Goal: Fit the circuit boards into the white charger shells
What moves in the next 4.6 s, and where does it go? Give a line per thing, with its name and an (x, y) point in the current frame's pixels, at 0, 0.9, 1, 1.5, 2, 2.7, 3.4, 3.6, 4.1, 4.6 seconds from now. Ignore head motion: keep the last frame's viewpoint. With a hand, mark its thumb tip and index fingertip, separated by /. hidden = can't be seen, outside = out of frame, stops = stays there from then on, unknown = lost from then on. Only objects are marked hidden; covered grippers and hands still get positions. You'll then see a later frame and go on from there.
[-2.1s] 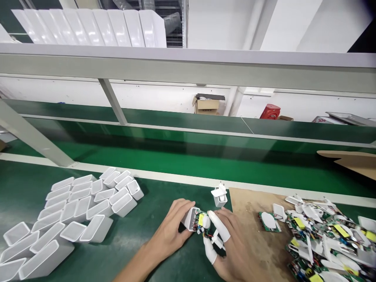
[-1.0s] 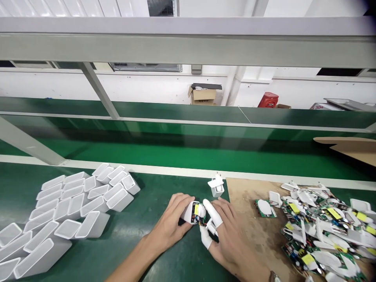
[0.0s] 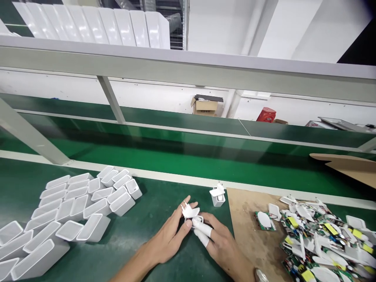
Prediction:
white charger shell: (195, 220) (196, 221) (197, 222) (197, 227) (191, 218) (210, 198) stops
white charger shell: hidden hidden hidden hidden hidden hidden (173, 214) (190, 216) (182, 216) (179, 218)
circuit board with plug cap: (264, 221) (264, 221) (264, 221) (264, 221) (264, 221) (264, 221) (262, 217) (260, 218) (205, 246) (207, 234)
left hand: (188, 223)/(190, 197) (186, 220)/(193, 205) (186, 219)/(192, 205) (198, 234)/(193, 206) (189, 225)/(188, 198) (205, 213)/(201, 183) (173, 212)/(172, 218) (195, 223)/(195, 216) (184, 228)/(186, 197) (192, 226)/(185, 201)
right hand: (204, 231)/(192, 220) (207, 232)/(194, 223) (204, 232)/(193, 224) (207, 222)/(196, 219) (208, 224)/(203, 214) (226, 216)/(232, 196) (269, 225)/(256, 209) (270, 231)/(256, 218) (209, 223)/(201, 217) (214, 250)/(205, 219)

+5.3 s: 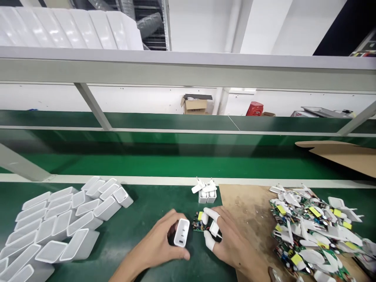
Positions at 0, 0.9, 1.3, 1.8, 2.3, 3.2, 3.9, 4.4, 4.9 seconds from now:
white charger shell: (182, 233) (178, 228) (179, 228) (179, 228) (180, 228) (185, 225) (188, 220) (188, 224) (185, 227)
circuit board with plug cap: (201, 222) (187, 230) (187, 230) (187, 227) (187, 227) (183, 223) (185, 218) (186, 222) hidden
left hand: (191, 258)/(187, 230) (182, 229)/(187, 211) (184, 231)/(187, 212) (187, 234)/(188, 212) (188, 234)/(189, 212) (184, 229)/(179, 198) (181, 224)/(183, 206) (182, 222)/(183, 206) (193, 244)/(177, 203)
right hand: (214, 228)/(205, 210) (203, 241)/(195, 223) (203, 239)/(194, 220) (202, 240)/(196, 217) (201, 238)/(195, 215) (197, 233)/(183, 224) (195, 229)/(185, 216) (193, 232)/(188, 215) (193, 227)/(188, 215)

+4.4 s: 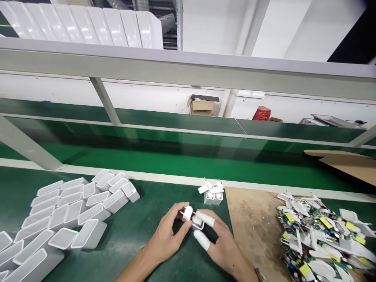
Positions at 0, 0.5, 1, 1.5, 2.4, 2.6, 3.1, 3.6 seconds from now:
white charger shell: (196, 222) (194, 223) (196, 227) (189, 194) (199, 191) (197, 186) (203, 191) (203, 191)
left hand: (189, 219)/(190, 204) (200, 241)/(186, 200) (199, 233)/(192, 208) (191, 202)/(184, 181) (200, 202)/(197, 176) (197, 196)/(194, 174) (178, 213)/(177, 186) outside
right hand: (201, 230)/(196, 213) (201, 225)/(195, 213) (205, 225)/(192, 221) (222, 207)/(226, 194) (216, 195)/(222, 174) (213, 185)/(213, 171) (227, 185)/(233, 168) (172, 205)/(173, 180)

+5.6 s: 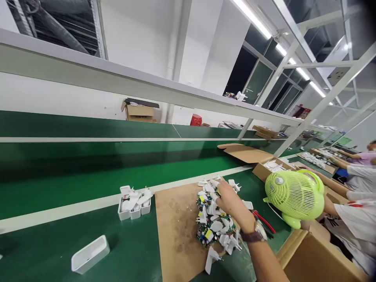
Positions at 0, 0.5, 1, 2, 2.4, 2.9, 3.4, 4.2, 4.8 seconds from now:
white charger shell: (90, 255) (90, 255) (90, 255) (88, 269) (80, 271) (76, 274) (83, 270) (81, 274) (86, 272)
circuit board with plug cap: hidden (201, 182) (177, 193) (107, 276) (109, 273) (107, 275) (88, 269) (90, 269) (88, 266)
right hand: (214, 195)/(209, 185) (198, 183)/(199, 178) (180, 180)/(179, 179) (122, 258)/(111, 257) (126, 275)/(109, 260) (129, 266)/(112, 248) (114, 269)/(99, 256) (113, 269)/(101, 251) (113, 267)/(100, 248)

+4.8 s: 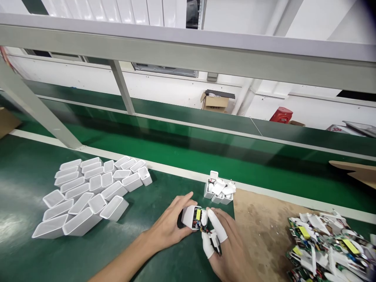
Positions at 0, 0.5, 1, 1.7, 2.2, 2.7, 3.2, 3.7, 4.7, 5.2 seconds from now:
white charger shell: (190, 217) (190, 217) (191, 219) (194, 216) (196, 215) (198, 216) (197, 218) (196, 218) (199, 226) (184, 198)
left hand: (195, 226)/(193, 193) (196, 227)/(194, 193) (196, 228)/(196, 195) (190, 227)/(192, 195) (196, 228)/(189, 191) (188, 215)/(194, 203) (185, 214)/(189, 206) (185, 216)/(189, 208) (200, 233)/(192, 203) (186, 203)/(183, 182)
right hand: (212, 231)/(208, 211) (212, 232)/(207, 211) (207, 237)/(205, 215) (200, 228)/(191, 217) (203, 227)/(191, 215) (205, 228)/(194, 212) (203, 228)/(196, 213) (203, 229)/(202, 213) (206, 219)/(195, 219) (227, 210)/(225, 199)

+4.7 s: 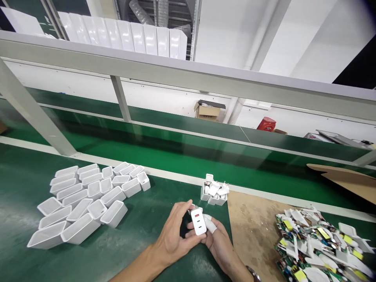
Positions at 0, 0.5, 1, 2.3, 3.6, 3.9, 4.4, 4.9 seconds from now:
white charger shell: (199, 222) (183, 200) (193, 188) hidden hidden hidden hidden hidden
bunch of white chargers: (215, 192) (215, 192) (208, 191) (161, 147) stops
circuit board with plug cap: hidden hidden hidden hidden hidden (300, 213) (207, 207) (209, 206)
left hand: (199, 230)/(193, 201) (185, 205)/(182, 185) (205, 202)/(190, 173) (175, 155)/(162, 141) (191, 215)/(192, 215) (191, 213)/(189, 215) (186, 214)/(192, 196) (192, 220)/(191, 188)
right hand: (205, 216)/(194, 218) (223, 208)/(220, 199) (216, 211)/(224, 192) unknown

